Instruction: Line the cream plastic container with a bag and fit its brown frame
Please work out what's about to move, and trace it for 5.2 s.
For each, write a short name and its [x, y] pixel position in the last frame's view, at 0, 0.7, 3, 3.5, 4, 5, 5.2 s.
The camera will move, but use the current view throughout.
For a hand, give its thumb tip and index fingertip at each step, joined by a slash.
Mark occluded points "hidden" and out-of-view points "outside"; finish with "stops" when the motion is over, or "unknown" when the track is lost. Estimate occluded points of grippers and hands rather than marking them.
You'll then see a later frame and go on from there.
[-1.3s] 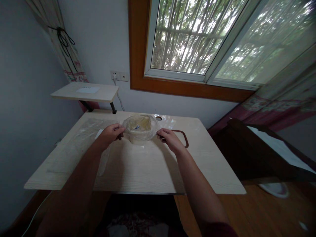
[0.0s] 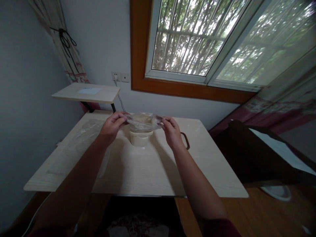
crumpled clear plastic liner bag: [143, 122] [139, 127] hidden [111, 130] [130, 134] [144, 140] [144, 138]
cream plastic container: [141, 135] [141, 135] [146, 130] [160, 130] [167, 130] stops
left hand: [127, 118]/[127, 121] [139, 125]/[137, 114] unknown
right hand: [163, 120]/[162, 122] [145, 131]/[140, 123] [153, 135]/[153, 132] [168, 136]/[169, 133] [179, 138]/[180, 132] [152, 140]/[150, 141] [154, 141]/[154, 140]

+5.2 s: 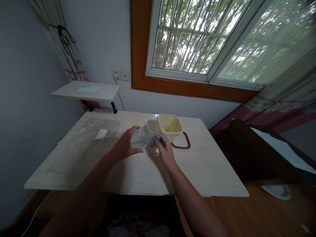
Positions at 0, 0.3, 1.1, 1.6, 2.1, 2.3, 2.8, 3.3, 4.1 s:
crumpled clear plastic liner bag: [144, 137] [144, 137] [139, 141] [139, 141] [137, 141] [136, 143] [136, 139] [139, 141] [135, 143]
left hand: [141, 150]/[139, 128] [130, 139]/[137, 131] [126, 129]/[130, 131] [123, 128]/[127, 129] [120, 129]/[126, 129] [119, 130]/[126, 130] [121, 127]/[126, 125] [131, 140]/[143, 134] [134, 140]/[136, 140]
right hand: [155, 140]/[154, 139] [156, 143]/[155, 141] [151, 143]/[150, 140] [154, 141]/[154, 142] [156, 144]/[157, 137] [151, 144]/[149, 136] [157, 143]/[155, 143] [159, 146]/[160, 140] [145, 156]/[145, 155]

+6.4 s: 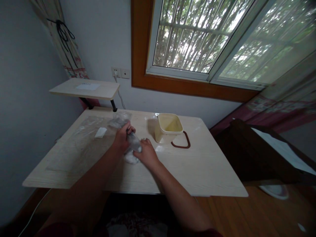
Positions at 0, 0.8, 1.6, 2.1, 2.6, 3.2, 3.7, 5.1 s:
crumpled clear plastic liner bag: [130, 138] [126, 137] [138, 144] [135, 147] [133, 148] [141, 148] [136, 148] [133, 148]
left hand: [131, 122]/[127, 127] [108, 120]/[105, 117] [133, 145]/[134, 146] [128, 144]/[129, 145] [125, 143]/[127, 145] [138, 148]/[141, 145] [130, 141]/[127, 144] [123, 139]/[118, 142]
right hand: [134, 152]/[135, 147] [143, 145]/[142, 145] [136, 151]/[139, 135] [141, 154]/[139, 142] [142, 148]/[139, 146] [142, 149]/[142, 147] [144, 153]/[143, 149] [134, 151]/[136, 151]

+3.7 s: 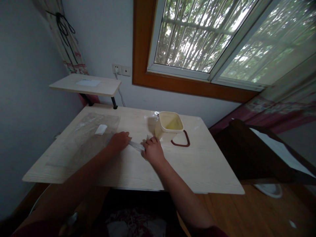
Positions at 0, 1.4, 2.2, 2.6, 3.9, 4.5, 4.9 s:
crumpled clear plastic liner bag: [137, 145] [134, 146] [132, 147] [132, 141] [134, 143] [134, 143] [132, 143]
left hand: [131, 139]/[127, 141] [123, 136]/[118, 139] [125, 137]/[122, 139] [122, 135]/[123, 129] [128, 129]/[128, 133] [134, 139]/[132, 125] [130, 128]/[128, 126]
right hand: [144, 151]/[143, 146] [134, 149]/[136, 149] [127, 148]/[130, 146] [129, 144]/[129, 148] [137, 139]/[137, 152] [134, 139]/[135, 152] [132, 143]/[135, 152]

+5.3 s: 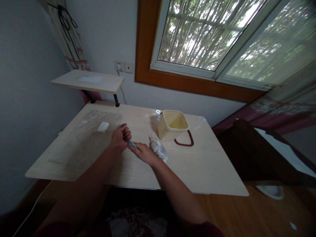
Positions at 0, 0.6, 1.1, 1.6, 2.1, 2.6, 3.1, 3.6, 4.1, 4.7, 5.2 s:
crumpled clear plastic liner bag: [134, 145] [132, 143] [142, 133] [137, 138] [138, 140] [139, 139] [141, 140] [139, 140] [142, 138] [117, 134] [118, 134]
left hand: [129, 125]/[125, 127] [121, 119]/[118, 123] [138, 146]/[138, 127] [132, 135]/[129, 137] [133, 133]/[128, 136] [139, 140]/[139, 138] [141, 141]/[138, 142] [143, 143]/[136, 144] [143, 141]/[146, 136] [143, 139]/[140, 142] [144, 140]/[145, 141]
right hand: [130, 147]/[132, 152] [130, 143]/[132, 146] [140, 130]/[138, 136] [147, 132]/[148, 141] [153, 136]/[153, 148] [145, 140]/[149, 144] [151, 134]/[152, 145] [155, 132]/[156, 143] [158, 130]/[156, 142] [151, 134]/[151, 137] [149, 135]/[146, 138]

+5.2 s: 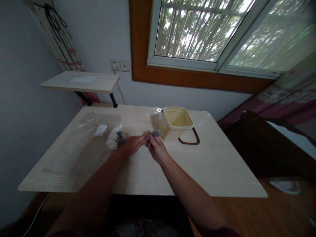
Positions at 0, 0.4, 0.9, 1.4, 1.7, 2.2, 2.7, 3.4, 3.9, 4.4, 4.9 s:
crumpled clear plastic liner bag: [117, 137] [121, 137] [124, 134] [134, 134] [136, 141] [134, 148] [138, 133] [147, 128] stops
left hand: [145, 141]/[146, 142] [145, 142]/[141, 147] [143, 144]/[141, 144] [141, 143]/[141, 142] [138, 139]/[141, 138] [140, 136]/[142, 135] [139, 141]/[142, 133] [138, 134]/[138, 135] [134, 130]/[136, 134] [143, 141]/[144, 138] [143, 141]/[143, 140]
right hand: [150, 135]/[148, 139] [153, 132]/[151, 138] [146, 139]/[145, 141] [144, 147]/[141, 149] [141, 154]/[139, 158] [136, 154]/[144, 158] [142, 137]/[145, 144] [144, 135]/[143, 139] [145, 135]/[145, 138] [147, 136]/[148, 138] [147, 137]/[147, 136]

